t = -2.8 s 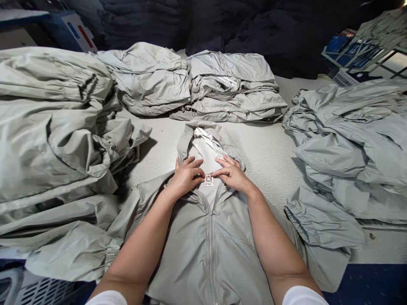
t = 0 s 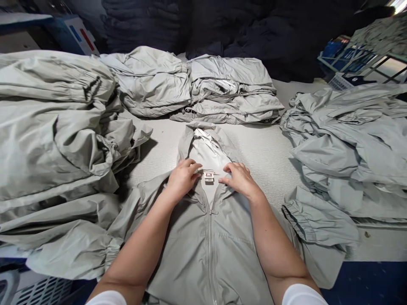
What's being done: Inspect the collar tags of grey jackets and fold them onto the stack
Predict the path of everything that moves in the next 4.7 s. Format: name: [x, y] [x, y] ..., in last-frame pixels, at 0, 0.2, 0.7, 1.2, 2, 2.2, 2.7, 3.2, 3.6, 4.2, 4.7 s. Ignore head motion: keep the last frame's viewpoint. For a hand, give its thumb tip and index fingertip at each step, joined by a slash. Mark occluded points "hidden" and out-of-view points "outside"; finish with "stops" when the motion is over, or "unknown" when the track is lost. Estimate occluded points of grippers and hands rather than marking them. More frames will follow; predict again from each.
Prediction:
left hand: [197, 173]/[201, 167] [191, 173]/[190, 169] [198, 165]/[199, 165] [203, 178]/[213, 173] [204, 178]/[213, 173] [204, 179]/[213, 173] [204, 178]/[213, 173] [204, 179]/[212, 173] [204, 179]/[213, 173] [204, 178]/[212, 172] [204, 179]/[211, 169]
right hand: [220, 180]/[224, 172] [226, 179]/[227, 173] [218, 165]/[213, 163] [215, 174]/[217, 174] [217, 211]/[215, 212] [215, 209]/[211, 211] [214, 207]/[209, 210] [214, 209]/[206, 211] [212, 208]/[205, 212] [208, 212]/[204, 215] [207, 208]/[208, 212]

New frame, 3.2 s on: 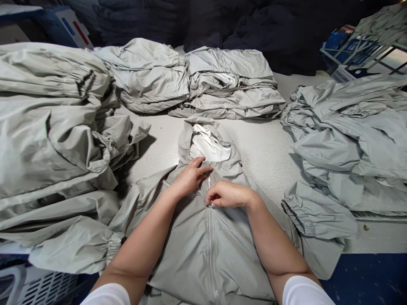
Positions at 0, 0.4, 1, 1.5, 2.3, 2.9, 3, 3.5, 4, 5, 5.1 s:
grey hooded jacket: [211, 229] [210, 229] [210, 229] [210, 229] [211, 228] [213, 209] [215, 205] [215, 216] [216, 220] [209, 217] [209, 220]
left hand: [204, 175]/[212, 169] [204, 175]/[213, 169] [204, 175]/[212, 168] [204, 176]/[211, 165] [205, 174]/[209, 154] [212, 152]/[208, 141] [214, 146]/[209, 136] [213, 164]/[213, 146] [192, 227]/[198, 207] [169, 205]/[161, 182] [172, 205]/[164, 181]
right hand: [214, 205]/[206, 207] [213, 204]/[206, 208] [209, 207]/[204, 211] [207, 204]/[208, 207] [216, 165]/[214, 167] [219, 141]/[217, 141] [220, 135]/[218, 135] [218, 164]/[218, 146] [293, 198]/[287, 183] [239, 193]/[240, 181] [241, 191]/[244, 179]

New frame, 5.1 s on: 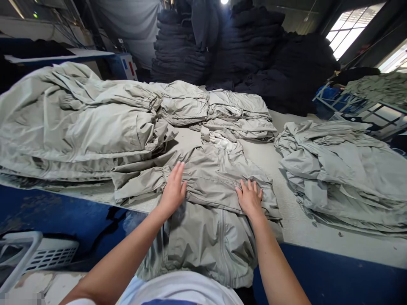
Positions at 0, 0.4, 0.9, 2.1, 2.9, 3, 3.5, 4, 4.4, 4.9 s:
grey hooded jacket: [211, 202] [211, 203] [212, 205] [215, 202] [218, 197] [223, 194] [278, 159] outside [335, 172] [315, 179]
left hand: [188, 181]/[186, 164] [192, 187]/[193, 174] [173, 177]/[179, 159] [183, 177]/[174, 171] [201, 171]/[198, 165] [208, 161]/[207, 155] [252, 111]/[244, 107] outside/[383, 88] [333, 130]/[322, 127] [324, 144]/[319, 137]
right hand: [237, 186]/[240, 179] [225, 192]/[225, 183] [216, 202]/[208, 178] [255, 199]/[263, 188] [264, 200]/[264, 186] [269, 192]/[266, 179] [396, 143]/[389, 128] unknown

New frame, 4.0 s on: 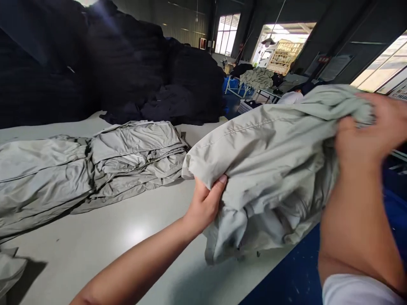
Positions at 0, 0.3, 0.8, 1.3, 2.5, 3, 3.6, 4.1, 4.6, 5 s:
grey hooded jacket: [270, 169] [238, 186] [233, 185] [234, 175] [244, 159] stops
grey hooded jacket: [135, 141] [135, 141] [135, 141] [135, 141] [137, 136] [134, 166] [120, 219] [97, 298] outside outside
left hand: [223, 174]/[216, 159] [217, 167]/[210, 163] [225, 161]/[222, 154] [197, 175]/[199, 167] [108, 157]/[110, 151] [95, 205]/[100, 203] outside outside outside outside

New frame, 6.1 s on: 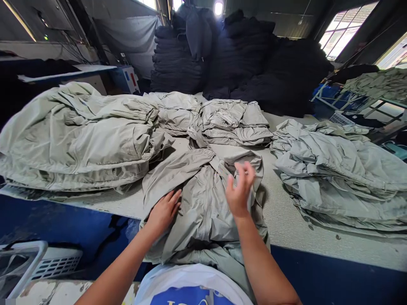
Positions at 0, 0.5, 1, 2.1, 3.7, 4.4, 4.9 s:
grey hooded jacket: [203, 210] [208, 218] [207, 220] [211, 223] [208, 233] [210, 231] [211, 228]
left hand: [179, 202]/[181, 191] [166, 212]/[158, 207] [184, 200]/[184, 186] [210, 192]/[211, 183] [204, 185]/[197, 191] [202, 195]/[205, 185] [196, 181]/[198, 182]
right hand: [230, 176]/[233, 164] [219, 210]/[221, 213] [217, 192]/[214, 184] [215, 180]/[213, 178] [218, 189]/[218, 189] [217, 190]/[213, 187] [219, 192]/[220, 188]

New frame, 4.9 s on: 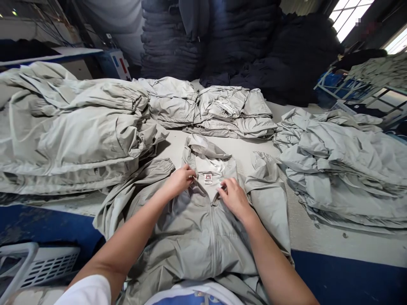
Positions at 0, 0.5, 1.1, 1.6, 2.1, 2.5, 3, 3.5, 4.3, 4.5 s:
grey hooded jacket: [210, 230] [212, 231] [208, 217] [210, 206] [212, 211] [205, 214] [207, 217] [209, 217] [206, 213] [206, 212]
left hand: [193, 179]/[195, 179] [215, 213]/[206, 181] [197, 191]/[197, 175] [202, 181]/[202, 168] [208, 204]/[210, 185] [169, 162]/[183, 163] [207, 227]/[206, 188] [179, 182]/[178, 175] [152, 169]/[155, 161] [142, 161]/[146, 161]
right hand: [218, 190]/[219, 186] [215, 193]/[215, 195] [219, 190]/[218, 178] [218, 184]/[221, 173] unknown

